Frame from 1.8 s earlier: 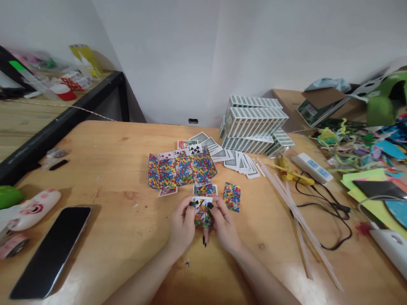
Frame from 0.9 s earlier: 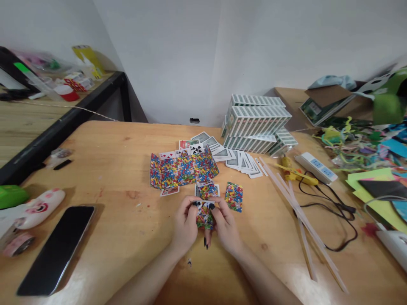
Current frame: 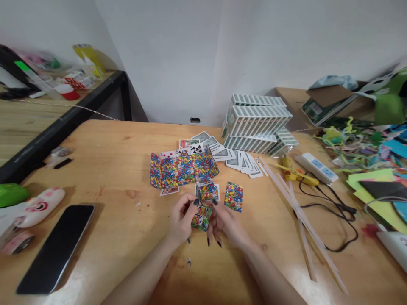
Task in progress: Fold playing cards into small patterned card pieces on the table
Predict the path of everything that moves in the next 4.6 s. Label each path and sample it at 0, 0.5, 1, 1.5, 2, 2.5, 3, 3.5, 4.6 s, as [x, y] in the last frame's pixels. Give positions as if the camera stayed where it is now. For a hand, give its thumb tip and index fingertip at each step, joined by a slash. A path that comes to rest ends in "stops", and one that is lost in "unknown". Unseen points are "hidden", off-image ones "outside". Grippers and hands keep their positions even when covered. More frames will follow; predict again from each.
candy-patterned face card: [202, 216] [201, 225] [205, 213] [205, 214] [207, 214] [208, 218] [204, 212] [211, 204] [211, 204]
left hand: [197, 203]/[198, 208] [201, 208]/[203, 215] [206, 204]/[210, 202] [203, 204]/[209, 205] [203, 204]/[206, 207] [206, 207]/[207, 214] [198, 203]/[203, 203] [207, 208]/[212, 203] [205, 210]/[211, 205]
right hand: [214, 203]/[201, 207] [209, 216]/[199, 229] [210, 210]/[206, 221] [208, 214]/[205, 223] [208, 208]/[201, 219] [208, 216]/[198, 222] [210, 213]/[198, 213] [218, 206]/[211, 202] [217, 205]/[215, 201]

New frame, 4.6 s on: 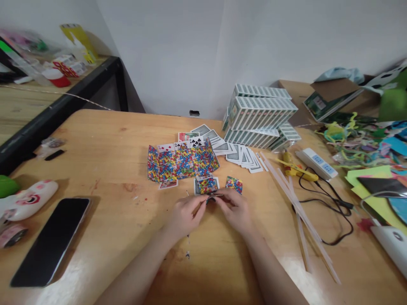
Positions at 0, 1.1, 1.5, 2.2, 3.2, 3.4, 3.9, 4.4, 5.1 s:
left hand: [204, 204]/[210, 199] [213, 200]/[209, 205] [211, 201]/[209, 203] [205, 202]/[212, 193] [207, 199]/[212, 194] [205, 200]/[212, 193] [204, 202]/[211, 190] [205, 199]/[208, 189] [200, 194]/[200, 181]

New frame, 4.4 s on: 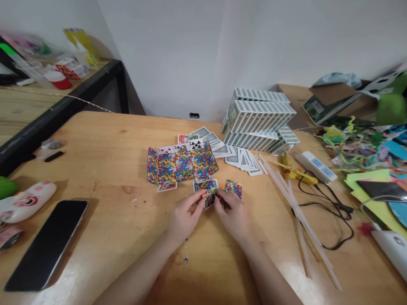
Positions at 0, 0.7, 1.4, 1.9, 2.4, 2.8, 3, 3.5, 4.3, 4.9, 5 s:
candy-patterned face card: [209, 198] [208, 196] [209, 198] [209, 200] [210, 203] [212, 202] [211, 202] [209, 203] [207, 205] [204, 204] [199, 201]
candy-patterned number card: hidden hidden hidden hidden hidden hidden hidden hidden [215, 209] [212, 217] [211, 214]
left hand: [204, 201]/[207, 192] [199, 197]/[199, 184] [198, 202]/[205, 189] [202, 198]/[205, 195] [203, 202]/[205, 201] [204, 203]/[207, 201] [205, 204]/[210, 199] [199, 206]/[209, 200] [198, 197]/[203, 193] [198, 202]/[202, 199] [196, 199]/[198, 195]
right hand: [217, 198]/[212, 196] [217, 200]/[213, 194] [216, 201]/[214, 193] [219, 202]/[213, 192] [217, 203]/[210, 198] [217, 204]/[211, 197] [216, 201]/[212, 199] [216, 201]/[212, 201] [219, 200]/[214, 204] [214, 207]/[212, 206] [215, 205]/[214, 205]

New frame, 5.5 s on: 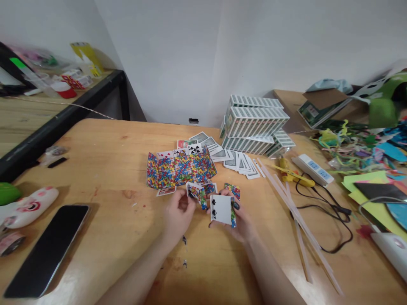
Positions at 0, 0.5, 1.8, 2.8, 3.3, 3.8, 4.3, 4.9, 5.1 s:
candy-patterned face card: [197, 194] [203, 191] [208, 202] [210, 202] [211, 204] [212, 206] [214, 208] [208, 206] [206, 206]
candy-patterned number card: [222, 210] [227, 197] [219, 201] [214, 202] [214, 204] [215, 206] [216, 207] [210, 206] [208, 206]
left hand: [191, 199]/[191, 196] [192, 200]/[192, 195] [209, 213]/[206, 191] [210, 213]/[210, 194] [210, 214]/[210, 194] [215, 221]/[213, 196] [215, 221]/[217, 200] [210, 210]/[217, 207] [212, 221]/[217, 212]
right hand: [234, 206]/[225, 200] [238, 195]/[233, 188] [222, 199]/[223, 188] [214, 202]/[215, 188] [213, 203]/[212, 193] [213, 206]/[210, 194] [211, 210]/[211, 196] [208, 222]/[214, 192] [207, 224]/[210, 193]

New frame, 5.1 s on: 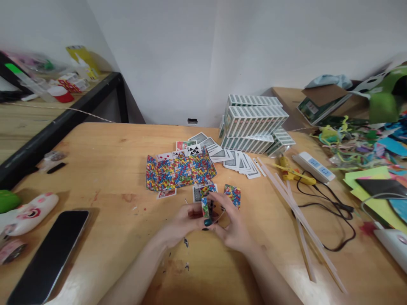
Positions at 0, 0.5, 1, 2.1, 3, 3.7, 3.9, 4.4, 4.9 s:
candy-patterned face card: [206, 208] [203, 200] [211, 207] [209, 205] [206, 204] stops
left hand: [212, 224]/[217, 213] [210, 217]/[209, 200] [216, 223]/[214, 196] [206, 218]/[207, 196] [199, 211]/[200, 195] [198, 210]/[200, 192] [199, 211]/[201, 192] [198, 212]/[203, 192] [207, 213]/[209, 191]
right hand: [207, 226]/[210, 195] [215, 212]/[220, 185] [215, 213]/[215, 188] [214, 214]/[211, 192] [211, 204]/[206, 219] [208, 211]/[205, 202] [209, 211]/[204, 206] [210, 213]/[206, 207] [215, 201]/[213, 202]

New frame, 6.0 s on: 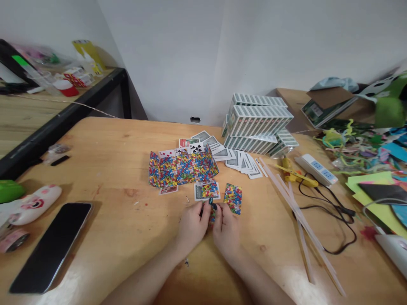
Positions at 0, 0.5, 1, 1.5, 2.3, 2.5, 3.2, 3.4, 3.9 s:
candy-patterned face card: [212, 212] [214, 209] [211, 206] [209, 206] [190, 197] [189, 191] hidden hidden hidden
candy-patterned number card: [213, 212] [215, 209] [218, 206] [217, 208] [234, 196] [234, 198] [233, 201] [233, 198] [227, 180]
flat candy-patterned card: [233, 197] [233, 197] [233, 197] [233, 197] [233, 197] [228, 207] [227, 217] [226, 214] [224, 215]
folded candy-patterned card piece: [210, 190] [210, 190] [210, 190] [210, 190] [210, 190] [210, 190] [218, 185] [218, 186] hidden
left hand: [208, 203]/[209, 214] [210, 204]/[209, 213] [213, 209]/[206, 222] [210, 209]/[205, 222] [187, 196]/[187, 202] [205, 207]/[207, 210] [205, 203]/[207, 191] stops
right hand: [218, 207]/[212, 208] [219, 202]/[214, 211] [224, 199]/[218, 207] [221, 200]/[214, 203] [228, 204]/[232, 186] [229, 205]/[232, 187] [227, 206]/[232, 196] [225, 201]/[229, 191] [225, 197]/[220, 188]

